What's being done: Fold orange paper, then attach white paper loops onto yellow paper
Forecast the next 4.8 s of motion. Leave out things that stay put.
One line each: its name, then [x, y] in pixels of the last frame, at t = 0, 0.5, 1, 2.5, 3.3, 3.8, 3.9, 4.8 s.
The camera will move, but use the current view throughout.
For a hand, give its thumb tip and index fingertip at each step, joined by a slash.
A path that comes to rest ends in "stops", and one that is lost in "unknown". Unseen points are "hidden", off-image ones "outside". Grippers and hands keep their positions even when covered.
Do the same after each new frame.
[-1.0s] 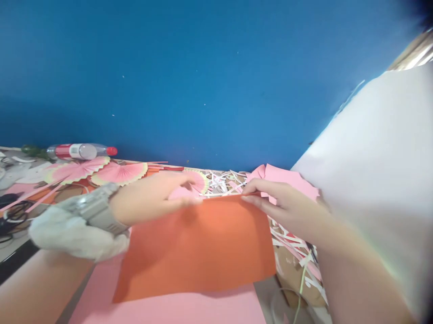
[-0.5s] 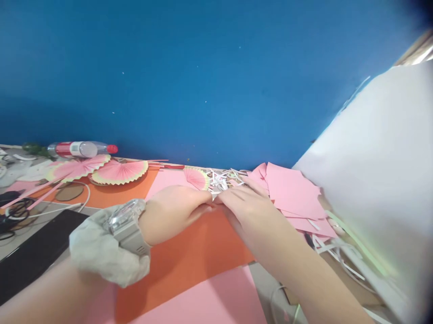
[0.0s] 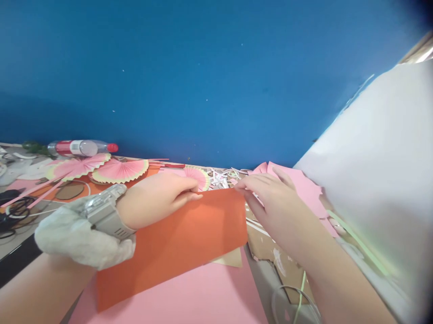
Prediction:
orange paper sheet: [179, 243] [181, 238] [179, 241] [214, 240] [230, 220] [240, 212] [240, 211] [246, 206]
left hand: [198, 193]/[186, 202] [198, 192]/[182, 200] [201, 194]/[185, 205] [196, 199]/[190, 211] [191, 203]/[185, 213] [190, 198]/[180, 208] [189, 196]/[180, 205] [172, 178]/[172, 186]
right hand: [250, 190]/[240, 198] [267, 177]/[256, 177] [244, 187]/[235, 196] [273, 179]/[269, 186] [297, 167]/[292, 171] [302, 168]/[300, 172] [303, 168]/[299, 173] [308, 169]/[306, 174]

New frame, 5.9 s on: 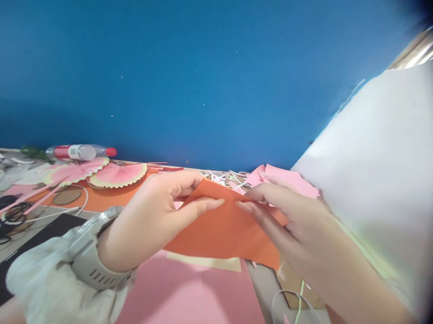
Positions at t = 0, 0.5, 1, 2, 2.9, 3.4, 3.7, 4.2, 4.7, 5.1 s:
orange paper sheet: [225, 227] [234, 228] [216, 255] [209, 245] [201, 169] [151, 252] [162, 281] [194, 255] [204, 268] [247, 247]
left hand: [219, 200]/[213, 196] [220, 191]/[216, 200] [227, 211]/[230, 218] [183, 167]/[177, 173] [142, 128]/[145, 129] [147, 130]/[136, 168] unknown
right hand: [247, 200]/[243, 211] [256, 209]/[246, 219] [239, 213]/[238, 232] [232, 221]/[253, 228] [277, 170]/[276, 172] [238, 223]/[226, 201] [218, 206]/[211, 201] [240, 196]/[241, 212] [235, 199]/[242, 219] [292, 161]/[295, 177]

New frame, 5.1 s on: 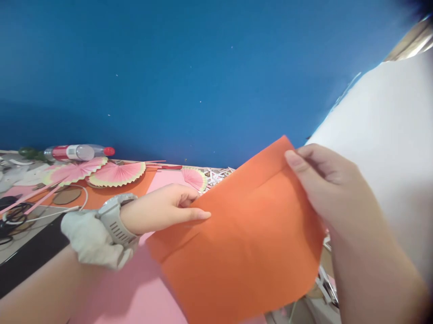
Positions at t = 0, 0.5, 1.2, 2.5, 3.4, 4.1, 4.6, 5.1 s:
orange paper sheet: [244, 238] [278, 218] [273, 190] [244, 175] [247, 179] [245, 182] [245, 183] [237, 197]
left hand: [210, 215]/[198, 222] [199, 191]/[190, 202] [194, 156]/[205, 150] [179, 149]/[192, 142] [177, 149]/[191, 144] [177, 153]/[187, 150] [175, 152]/[188, 153] [212, 185]/[205, 201]
right hand: [287, 154]/[290, 170] [359, 143]/[351, 151] [375, 133]/[362, 147] unknown

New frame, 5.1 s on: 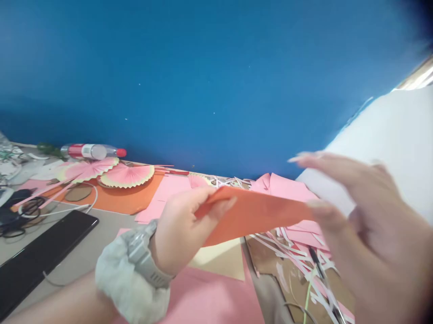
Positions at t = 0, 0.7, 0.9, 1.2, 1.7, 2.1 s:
orange paper sheet: [252, 214] [263, 255] [267, 259] [261, 262] [252, 268] [250, 267]
left hand: [228, 200]/[219, 215] [247, 237]/[246, 249] [252, 239]/[245, 252] [254, 229]/[230, 252] [249, 225]/[226, 247] [247, 227]/[238, 248]
right hand: [305, 193]/[304, 165] [259, 224]/[259, 239] [262, 218]/[261, 233] [259, 213]/[257, 226] [254, 205]/[252, 223] [254, 207]/[254, 222]

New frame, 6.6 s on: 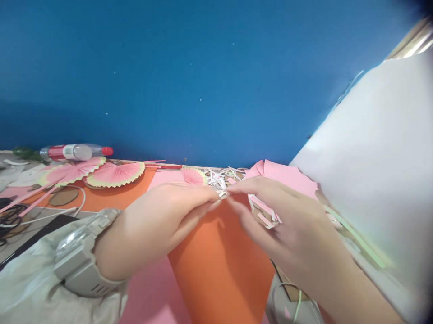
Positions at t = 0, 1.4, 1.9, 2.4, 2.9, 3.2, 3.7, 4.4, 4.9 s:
orange paper sheet: [220, 263] [294, 250] [304, 239] [254, 236] [248, 215] [253, 212] [260, 210] [239, 240] [235, 244]
left hand: [214, 202]/[211, 216] [224, 211]/[225, 226] [219, 214]/[212, 229] [211, 209]/[205, 223] [208, 207]/[205, 217] [207, 209]/[203, 217] [212, 200]/[198, 212] [216, 204]/[202, 214] [213, 198]/[209, 209]

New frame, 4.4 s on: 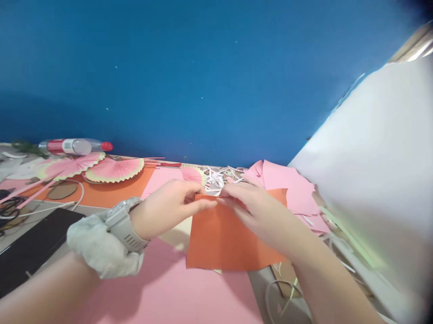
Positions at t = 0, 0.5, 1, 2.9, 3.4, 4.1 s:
orange paper sheet: [235, 236] [231, 240] [230, 244] [224, 236] [218, 255] [219, 259]
left hand: [214, 200]/[200, 210] [211, 195]/[207, 206] [217, 210]/[199, 218] [219, 191]/[215, 202] [205, 185]/[194, 203] [192, 174]/[193, 182]
right hand: [226, 196]/[229, 213] [230, 198]/[226, 214] [223, 193]/[222, 205] [231, 183]/[238, 203] [231, 194]/[224, 206] [235, 196]/[230, 210]

